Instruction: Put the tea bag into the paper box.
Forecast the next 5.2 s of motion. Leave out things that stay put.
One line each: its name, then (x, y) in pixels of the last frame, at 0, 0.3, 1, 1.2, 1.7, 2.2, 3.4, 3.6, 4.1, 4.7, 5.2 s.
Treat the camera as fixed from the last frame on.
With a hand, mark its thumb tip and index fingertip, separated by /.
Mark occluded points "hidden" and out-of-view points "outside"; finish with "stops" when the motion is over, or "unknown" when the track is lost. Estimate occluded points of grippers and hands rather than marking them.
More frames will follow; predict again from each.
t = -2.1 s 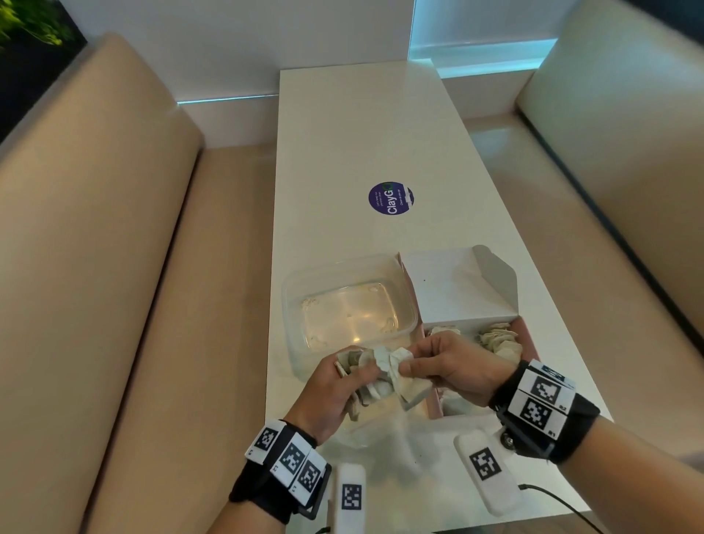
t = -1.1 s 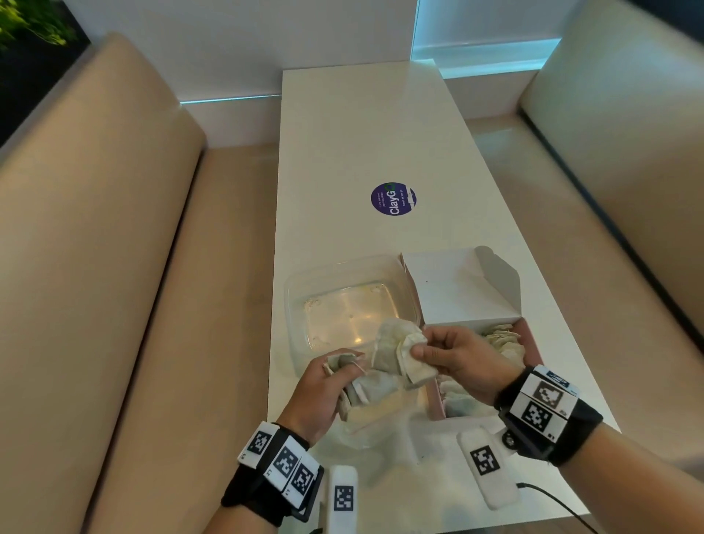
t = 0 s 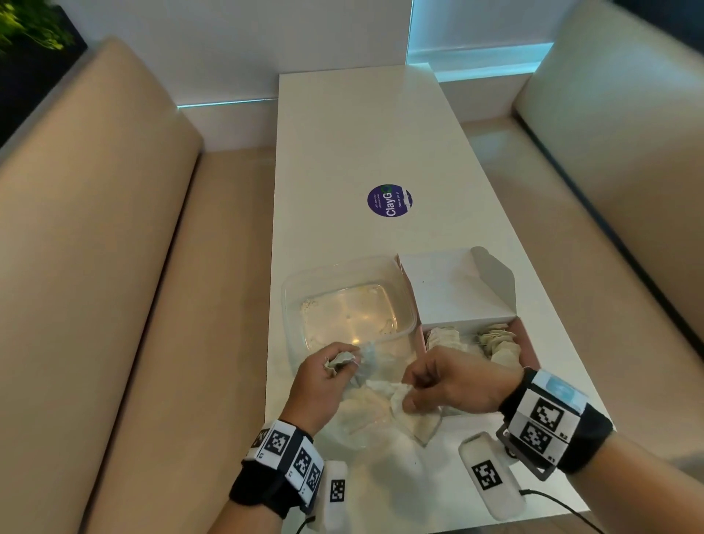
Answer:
bunch of white tea bags: (348, 364) (362, 379) (354, 374) (345, 369) (332, 353) (352, 368) (327, 368) (332, 374) (353, 362) (344, 379) (351, 388)
small stack of white tea bags: (416, 414) (402, 380) (401, 383) (412, 402) (416, 420) (395, 385) (402, 373) (402, 365) (396, 363) (530, 382) (530, 368)
left hand: (358, 359)/(364, 356) (375, 379)/(384, 372) (370, 365)/(378, 358) (355, 359)/(357, 351) (332, 350)/(330, 333) (360, 360)/(355, 359) (327, 348)/(347, 344) (342, 343)/(347, 362) (381, 364)/(383, 350) (361, 384)/(357, 368) (365, 391)/(362, 380)
right hand: (401, 407)/(410, 408) (396, 371)/(407, 379) (400, 375)/(404, 370) (404, 393)/(406, 387) (415, 408)/(409, 401) (394, 382)/(391, 376) (403, 367)/(403, 363) (406, 359)/(398, 354) (397, 354)/(390, 346) (536, 384)/(538, 386) (536, 363)/(540, 366)

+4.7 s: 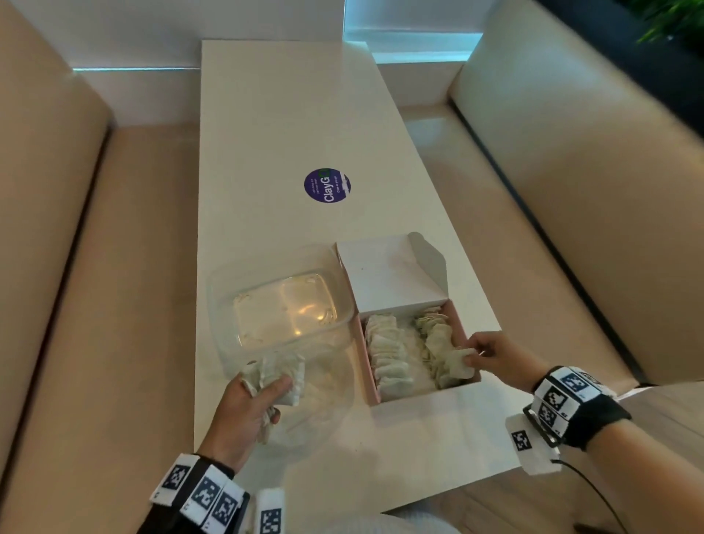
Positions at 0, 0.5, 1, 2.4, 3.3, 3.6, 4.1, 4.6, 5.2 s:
bunch of white tea bags: (276, 378) (284, 386) (292, 391) (342, 382) (357, 369) stops
small stack of white tea bags: (459, 362) (458, 349) (440, 364) (451, 368) hidden hidden hidden hidden hidden
left hand: (294, 381)/(291, 364) (299, 388)/(297, 376) (305, 396)/(303, 385) (360, 395)/(346, 386) (377, 381)/(367, 378) (376, 380)/(368, 373) (380, 377)/(368, 371) (378, 377)/(367, 371) (353, 340)/(371, 380)
right hand: (465, 363)/(467, 364) (465, 343)/(468, 346) (445, 360)/(446, 359) (359, 389)/(357, 374) (402, 377)/(408, 374) (400, 373)/(403, 369) (398, 387)/(397, 379) (391, 388)/(389, 380) (353, 362)/(350, 343)

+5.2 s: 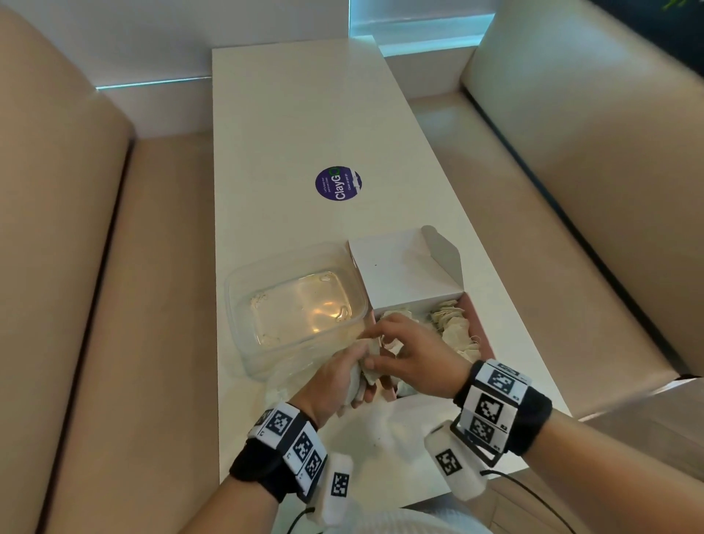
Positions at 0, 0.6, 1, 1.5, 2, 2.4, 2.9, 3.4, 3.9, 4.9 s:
bunch of white tea bags: (365, 363) (358, 348) (363, 349) (339, 381) (346, 355) (361, 351) (351, 343) (360, 343) (364, 342) (375, 346)
left hand: (363, 336)/(384, 376) (346, 348)/(351, 354) (327, 335)/(335, 355) (287, 321)/(332, 348) (321, 348)/(327, 334) (315, 348)/(318, 329) (340, 346)/(322, 344) (356, 373)/(348, 345) (351, 371)/(347, 350) (355, 356)/(358, 352)
right hand: (364, 359)/(362, 339) (368, 363)/(381, 358) (373, 350)/(367, 341) (339, 383)/(332, 365) (349, 355)/(343, 351) (362, 354)/(352, 348) (351, 348)/(337, 340) (359, 341)/(351, 340) (381, 331)/(366, 329) (371, 342)/(364, 342)

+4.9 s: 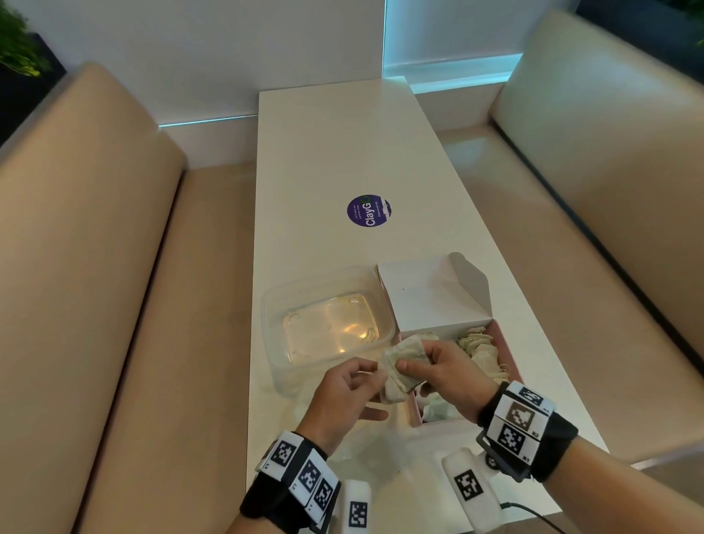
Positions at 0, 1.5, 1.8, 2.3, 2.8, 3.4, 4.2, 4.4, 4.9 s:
bunch of white tea bags: (403, 367) (416, 410) (415, 411) (411, 411) (408, 413) hidden hidden hidden hidden
left hand: (383, 375)/(386, 372) (404, 429)/(423, 385) (404, 429)/(423, 386) (402, 424)/(421, 386) (401, 427)/(422, 387) (452, 399)/(447, 347) (432, 417)/(451, 418) stops
right hand: (399, 362)/(392, 362) (433, 413)/(427, 416) (431, 412)/(425, 412) (427, 373)/(423, 350) (426, 359)/(415, 344) (464, 382)/(472, 384) (492, 391)/(479, 387) (506, 384)/(497, 382) (494, 404)/(457, 383)

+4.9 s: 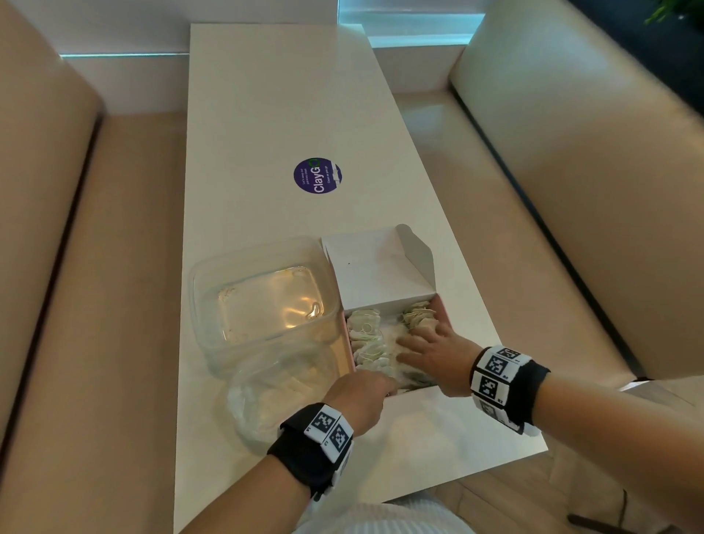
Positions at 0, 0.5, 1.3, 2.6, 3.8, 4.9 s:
left hand: (373, 392)/(390, 395) (374, 392)/(391, 396) (411, 351)/(411, 343) (426, 326)/(437, 345) (418, 319)/(427, 336) (426, 328)/(439, 352)
right hand: (434, 377)/(400, 357) (404, 380)/(409, 364) (437, 369)/(430, 363) (440, 373)/(431, 367) (449, 368)/(440, 334) (450, 367)/(448, 297)

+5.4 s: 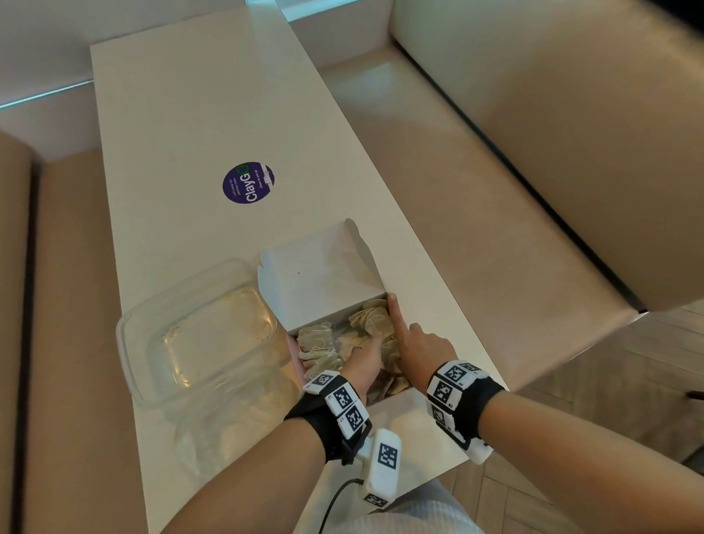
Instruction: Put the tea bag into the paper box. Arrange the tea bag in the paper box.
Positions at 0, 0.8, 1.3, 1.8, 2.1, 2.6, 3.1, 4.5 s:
thin clear plastic bag: (229, 420) (229, 420) (229, 420) (229, 420) (229, 420) (229, 420) (229, 420) (221, 449)
left hand: (379, 328)/(377, 346) (370, 323)/(384, 336) (370, 319)/(385, 328) (368, 312)/(391, 323) (368, 308)/(388, 322) (351, 300)/(378, 315) (356, 301)/(390, 315) (188, 420)/(211, 403)
right hand: (412, 348)/(394, 294) (402, 377)/(381, 357) (409, 386)/(412, 380) (414, 385)/(400, 371) (421, 355)/(425, 328) (408, 303)/(394, 312) (400, 302)/(381, 305) (239, 435)/(240, 388)

